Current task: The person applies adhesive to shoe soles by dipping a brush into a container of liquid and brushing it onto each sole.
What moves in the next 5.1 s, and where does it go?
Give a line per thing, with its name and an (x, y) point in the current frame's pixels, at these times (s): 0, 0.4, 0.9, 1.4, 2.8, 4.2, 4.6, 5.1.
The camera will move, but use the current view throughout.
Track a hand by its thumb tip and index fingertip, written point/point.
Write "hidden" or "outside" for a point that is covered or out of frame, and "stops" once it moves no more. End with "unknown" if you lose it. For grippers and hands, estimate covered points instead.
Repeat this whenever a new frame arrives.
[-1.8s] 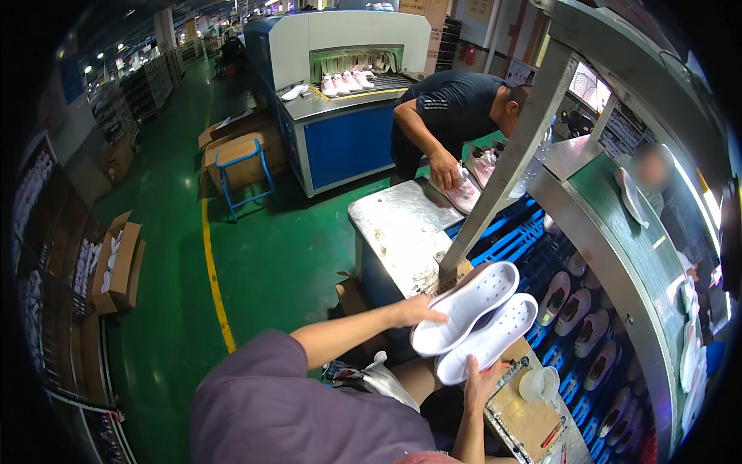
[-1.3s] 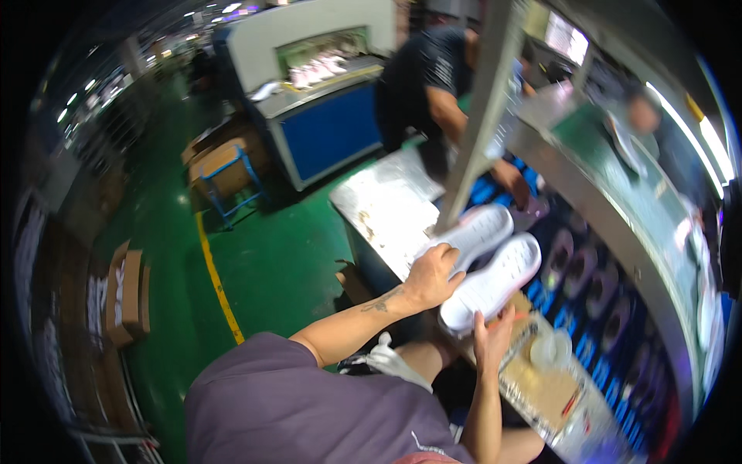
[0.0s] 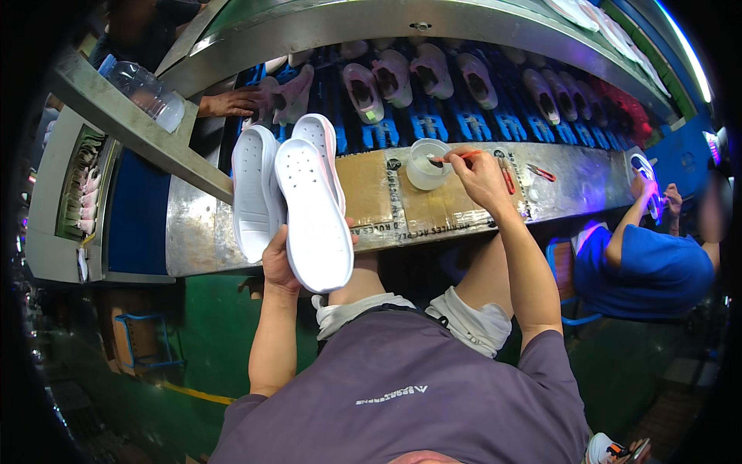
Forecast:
orange-handled glue brush: (460, 157) (464, 165) (423, 223) (433, 213) (449, 213) (512, 208) (490, 174) (450, 146)
white sole with pink trim: (313, 216) (323, 200) (328, 179) (297, 162) (330, 195) hidden hidden hidden
left hand: (280, 224)/(327, 201) (303, 233)/(339, 187) (313, 215)/(341, 170) (331, 227)/(319, 150) (348, 195)/(335, 156) (245, 16)/(259, 8) (252, 190)/(228, 186) (249, 195)/(234, 196)
right hand: (452, 157)/(450, 159) (461, 165)/(453, 156) (428, 230)/(416, 225) (436, 222)/(424, 215) (458, 205)/(423, 202) (529, 210)/(517, 211) (500, 178)/(489, 173) (449, 145)/(449, 145)

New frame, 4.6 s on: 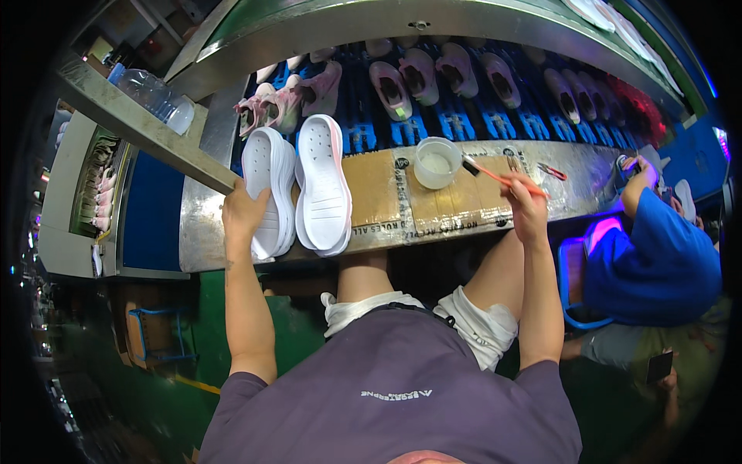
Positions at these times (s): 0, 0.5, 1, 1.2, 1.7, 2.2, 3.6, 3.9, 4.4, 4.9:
orange-handled glue brush: (504, 179) (466, 149) (464, 158) (471, 159) (482, 167) (441, 188) (429, 226) (427, 237) (410, 258) (488, 209)
white sole with pink trim: (265, 191) (269, 193) (273, 184) (241, 186) (323, 237) (335, 269) (306, 174) (279, 177) (293, 254) (355, 201)
left hand: (266, 190)/(242, 185) (263, 195)/(248, 196) (251, 190)/(255, 172) (223, 196)/(250, 174) (282, 220)/(346, 211) (304, 225)/(366, 252) (299, 219)/(302, 145) (333, 245)/(297, 164) (309, 200)/(343, 177) (285, 174)/(370, 175)
right hand: (515, 182)/(503, 176) (464, 148)/(464, 148) (462, 157)/(461, 154) (468, 160)/(465, 155) (484, 168)/(474, 162) (437, 194)/(429, 190) (432, 230)/(424, 220) (431, 242)/(422, 235) (421, 258)/(405, 253) (507, 214)/(494, 204)

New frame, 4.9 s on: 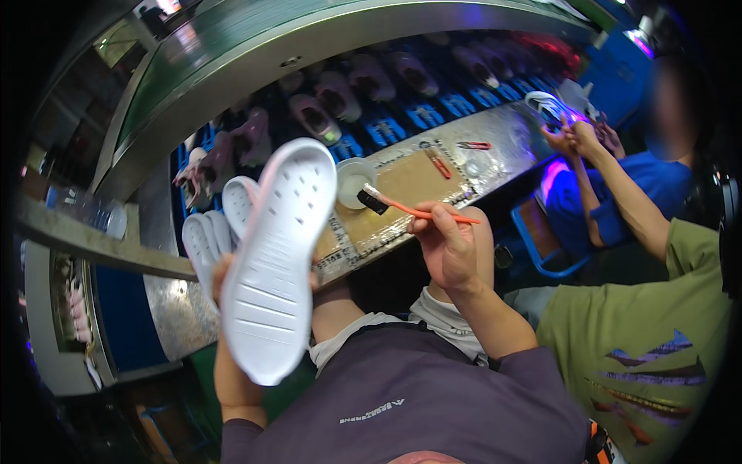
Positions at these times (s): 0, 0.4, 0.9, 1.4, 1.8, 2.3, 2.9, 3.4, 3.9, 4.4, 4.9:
orange-handled glue brush: (417, 212) (405, 227) (401, 212) (378, 168) (387, 165) (335, 219) (343, 223) (352, 245) (352, 312) (341, 246) (407, 199)
white sole with pink trim: (242, 204) (242, 204) (261, 239) (260, 238) (247, 267) (275, 261) (241, 244) (243, 310) (258, 273) (277, 261) (170, 78)
left hand: (217, 253)/(293, 224) (170, 68)/(201, 54) (254, 249)/(239, 248) (245, 241)/(240, 248) (221, 280)/(249, 243) (263, 293)/(292, 242) (249, 286)/(257, 221) (292, 290)/(242, 234) (288, 242)/(237, 235) (287, 244)/(249, 224) (142, 71)/(192, 36)
right hand: (438, 210)/(421, 205) (421, 223)/(404, 221) (406, 211)/(397, 209) (375, 167)/(377, 168) (383, 162)/(382, 162) (338, 222)/(327, 218) (344, 229)/(337, 222) (356, 242)/(346, 244) (353, 319)/(341, 309) (358, 225)/(331, 239) (433, 198)/(409, 196)

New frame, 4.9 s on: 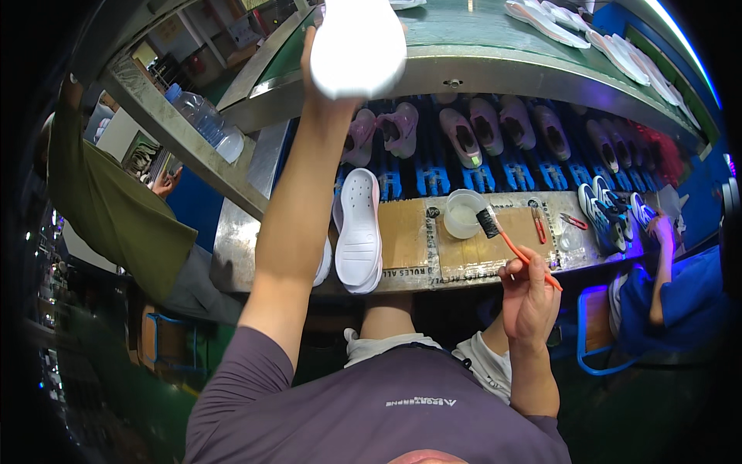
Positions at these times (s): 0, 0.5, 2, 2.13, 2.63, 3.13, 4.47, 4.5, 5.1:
orange-handled glue brush: (518, 249) (504, 261) (476, 225) (463, 228) (464, 229) (461, 232) (457, 295) (462, 287) (506, 265)
white sole with pink trim: (308, 230) (308, 230) (354, 280) (357, 286) (362, 276) (378, 258) (340, 289) (340, 271) hidden
left hand: (324, 23)/(382, 16) (295, 158)/(292, 152) (327, 246)/(383, 249) (331, 241)/(393, 258) (333, 253)/(392, 236) (362, 274)/(377, 199) (385, 287)/(369, 241) (384, 285)/(371, 237) (289, 21)/(320, 15)
right hand: (539, 257)/(520, 247) (522, 265)/(505, 258) (477, 230)/(470, 223) (464, 235)/(456, 227) (465, 234)/(461, 227) (463, 241)/(455, 230) (472, 295)/(457, 290) (478, 288)/(461, 283) (520, 266)/(507, 262)

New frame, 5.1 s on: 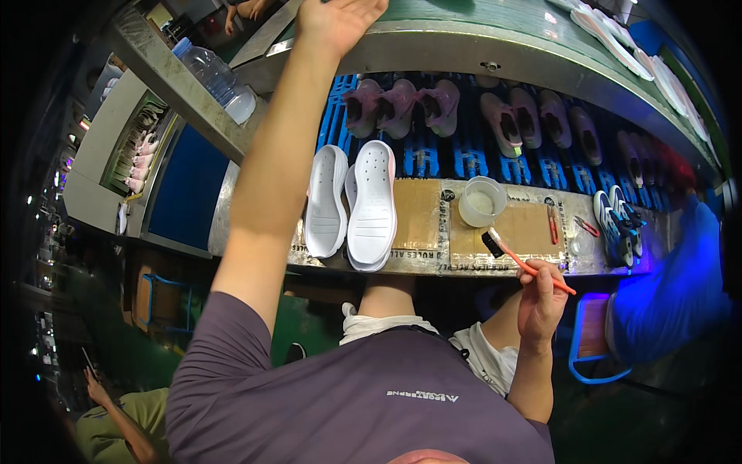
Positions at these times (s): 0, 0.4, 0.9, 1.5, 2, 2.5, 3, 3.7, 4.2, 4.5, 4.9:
orange-handled glue brush: (527, 266) (525, 232) (512, 196) (526, 212) (488, 211) (470, 276) (476, 266) (448, 264) (520, 245) (524, 246) (507, 203)
white sole with pink trim: (325, 200) (327, 196) (300, 193) (378, 237) (380, 275) (396, 217) (379, 198) (360, 201) (359, 32) hidden hidden
left hand: outside (341, 194)/(316, 198) (320, 188)/(292, 183) (350, 214)/(387, 205) (357, 225)/(412, 260) (365, 206)/(396, 180) (347, 210)/(364, 156) (392, 277)/(371, 196) (292, 3)/outside (316, 74)/(307, 69) (363, 229)/(347, 214)
right hand: (542, 269)/(529, 262) (527, 232)/(521, 229) (509, 194)/(509, 193) (522, 212)/(516, 205) (487, 213)/(482, 207) (469, 285)/(464, 272) (476, 272)/(472, 261) (462, 258)/(444, 258) (537, 252)/(525, 241) (532, 246)/(525, 238) (507, 201)/(507, 200)

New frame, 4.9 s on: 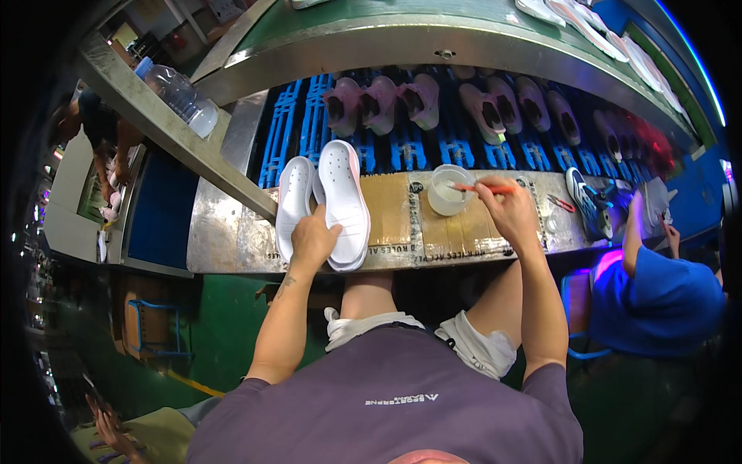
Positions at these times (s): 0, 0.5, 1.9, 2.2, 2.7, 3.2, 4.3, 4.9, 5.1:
orange-handled glue brush: (481, 188) (485, 179) (506, 195) (452, 211) (430, 256) (439, 236) (422, 295) (514, 219) (541, 231)
white sole with pink trim: (344, 203) (346, 203) (318, 223) (344, 230) (323, 208) (292, 195) (343, 230) (377, 242) (407, 163)
left hand: (340, 230)/(323, 216) (344, 221)/(332, 228) (300, 218)/(342, 207) (326, 234)/(371, 218) (319, 239)/(351, 199) (336, 254)/(325, 184) (357, 209)/(339, 178) (351, 252)/(392, 240) (356, 120)/(432, 131)
right hand: (480, 186)/(481, 185) (480, 177)/(480, 173) (490, 188)/(487, 185) (450, 210)/(442, 206) (431, 258)/(425, 251) (439, 240)/(434, 233) (425, 284)/(406, 295) (531, 225)/(516, 215) (558, 240)/(545, 228)

